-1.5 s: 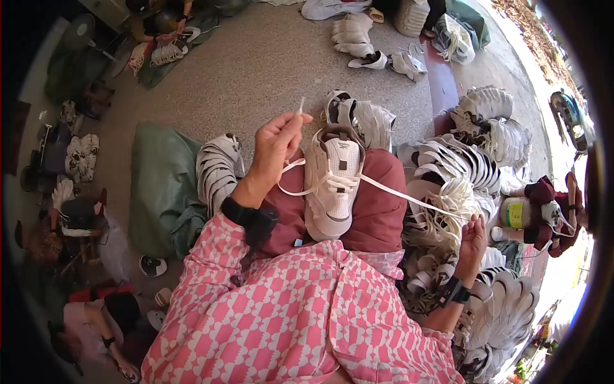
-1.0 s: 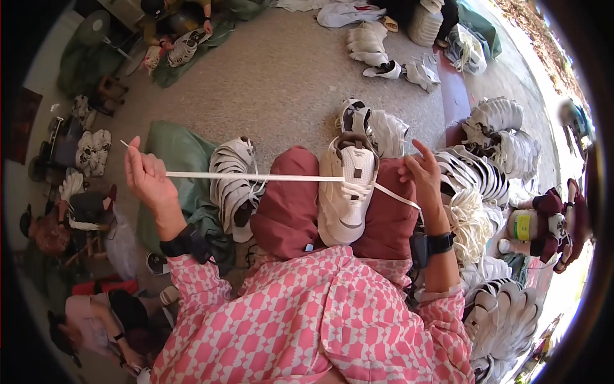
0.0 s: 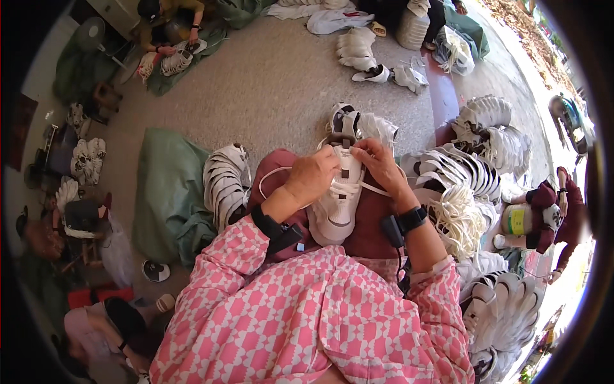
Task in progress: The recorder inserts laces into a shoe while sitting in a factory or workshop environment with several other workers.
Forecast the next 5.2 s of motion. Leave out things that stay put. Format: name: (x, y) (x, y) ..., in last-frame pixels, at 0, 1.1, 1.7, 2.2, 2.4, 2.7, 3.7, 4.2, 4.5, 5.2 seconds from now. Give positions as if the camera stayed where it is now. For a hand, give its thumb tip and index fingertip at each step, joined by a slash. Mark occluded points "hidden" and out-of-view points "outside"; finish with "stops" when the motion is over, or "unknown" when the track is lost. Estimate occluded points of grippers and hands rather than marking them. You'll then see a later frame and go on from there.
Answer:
left hand: (337, 169)/(335, 169) (330, 177)/(331, 179) (328, 175)/(326, 173) (334, 175)/(333, 177) (333, 174)/(334, 177) (337, 175)/(338, 177) (341, 171)/(341, 166) (320, 157)/(321, 146) (337, 172)/(343, 138) (340, 178)/(344, 143)
right hand: (354, 150)/(356, 150) (353, 152)/(350, 152) (352, 150)/(349, 152) (352, 148)/(348, 151) (351, 149)/(348, 152) (351, 149)/(347, 150) (359, 184)/(352, 176) (493, 181)/(489, 185) (421, 176)/(426, 159) (358, 181)/(357, 181)

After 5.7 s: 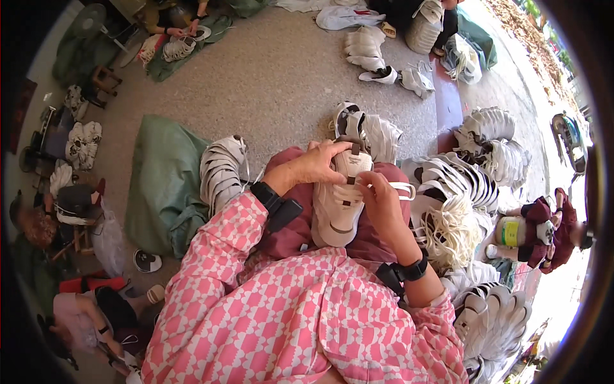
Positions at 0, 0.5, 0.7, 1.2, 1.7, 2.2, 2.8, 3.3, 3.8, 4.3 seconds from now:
left hand: (342, 185)/(349, 146) (341, 178)/(344, 163) (341, 178)/(339, 170) (168, 125)/(163, 127) (292, 180)/(302, 179) (336, 180)/(346, 176) (202, 156)/(211, 152) (227, 157)/(236, 156) (326, 191)/(323, 192) (322, 177)/(320, 183)
right hand: (362, 186)/(363, 181) (362, 182)/(362, 178) (362, 182)/(362, 178) (405, 192)/(405, 189) (375, 187)/(372, 178) (385, 184)/(379, 182) (480, 215)/(479, 209) (483, 212)/(480, 211) (377, 189)/(375, 186) (374, 186)/(374, 185)

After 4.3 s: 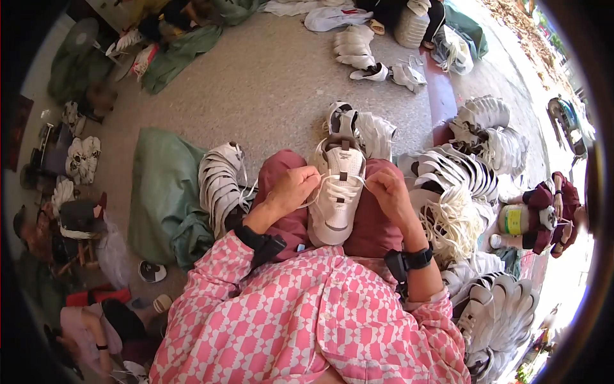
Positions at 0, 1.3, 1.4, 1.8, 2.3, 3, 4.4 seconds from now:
left hand: (316, 178)/(315, 184) (317, 177)/(328, 162) (318, 177)/(326, 164) (332, 187)/(327, 172) (329, 183)/(328, 182) (354, 177)/(356, 172) (241, 72)/(237, 75)
right hand: (369, 184)/(369, 182) (336, 172)/(333, 167) (337, 174)/(332, 168) (383, 135)/(387, 136) (421, 128)/(418, 126) (367, 184)/(365, 164) (368, 167)/(362, 165)

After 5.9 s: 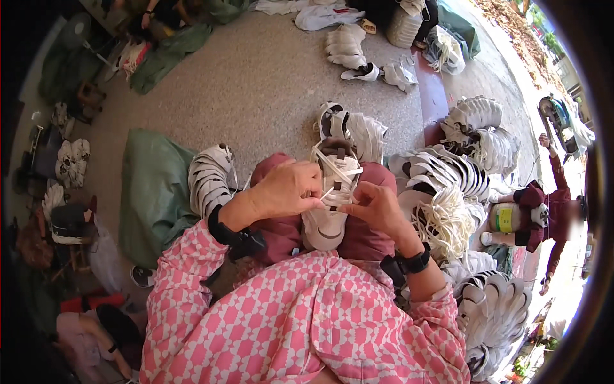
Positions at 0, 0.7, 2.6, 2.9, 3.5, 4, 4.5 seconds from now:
left hand: (319, 200)/(316, 192) (330, 177)/(332, 167) (219, 150)/(226, 139) (229, 144)/(239, 138) (308, 175)/(306, 177) (314, 171)/(310, 178) (323, 166)/(315, 161)
right hand: (347, 199)/(362, 199) (354, 164)/(356, 177) (415, 182)/(412, 176) (408, 171)/(398, 166) (400, 170)/(391, 166) (388, 171)/(380, 173) (368, 185)/(363, 191)

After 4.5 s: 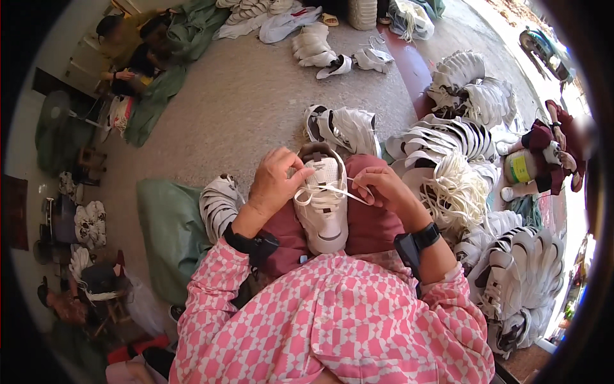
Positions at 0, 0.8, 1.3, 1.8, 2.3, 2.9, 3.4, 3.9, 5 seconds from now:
left hand: (308, 173)/(300, 170) (334, 178)/(336, 174) (334, 179)/(336, 174) (334, 178)/(335, 174) (335, 178)/(335, 174) (316, 169)/(314, 167) (289, 163)/(289, 152) (302, 188)/(307, 174) (315, 186)/(304, 188)
right hand: (358, 179)/(356, 185) (355, 175)/(357, 183) (355, 174)/(349, 182) (352, 179)/(348, 186) (347, 177)/(347, 186) (370, 154)/(349, 170) (361, 173)/(352, 168) (330, 165)/(325, 160) (356, 143)/(359, 141)

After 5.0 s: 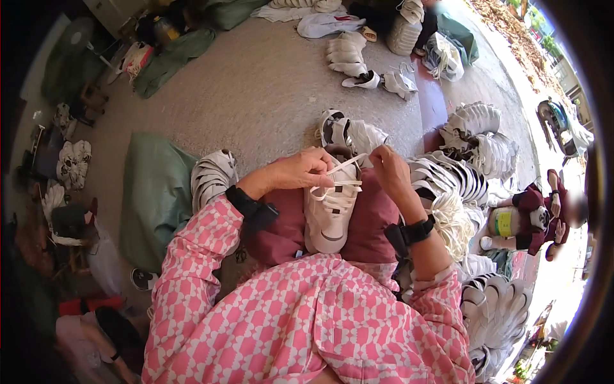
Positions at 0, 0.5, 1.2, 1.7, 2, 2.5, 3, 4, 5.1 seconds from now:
white sneaker upper with lacing: (332, 202) (333, 203) (332, 203) (333, 204) (332, 202) (349, 198) (382, 217) (441, 216) hidden
white shoelace: (338, 187) (339, 188) (338, 193) (339, 193) (340, 191) (373, 209) (399, 254) hidden hidden
white sneaker upper without laces: hidden hidden hidden hidden hidden (314, 208) (329, 196) (242, 87) (324, 191)
left hand: (330, 186)/(318, 185) (316, 196)/(310, 191) (313, 208)/(313, 195) (309, 205)/(307, 194) (316, 188)/(320, 174) (321, 142)/(320, 148) (338, 158)/(335, 147) (188, 98)/(200, 86) (331, 140)/(330, 138)
right hand: (374, 157)/(377, 156) (366, 184)/(363, 177) (365, 201)/(367, 195) (366, 205)/(371, 192) (370, 176)/(369, 170) (365, 170)/(361, 154) (399, 196)/(400, 175) (428, 169)/(451, 149) (374, 136)/(364, 139)

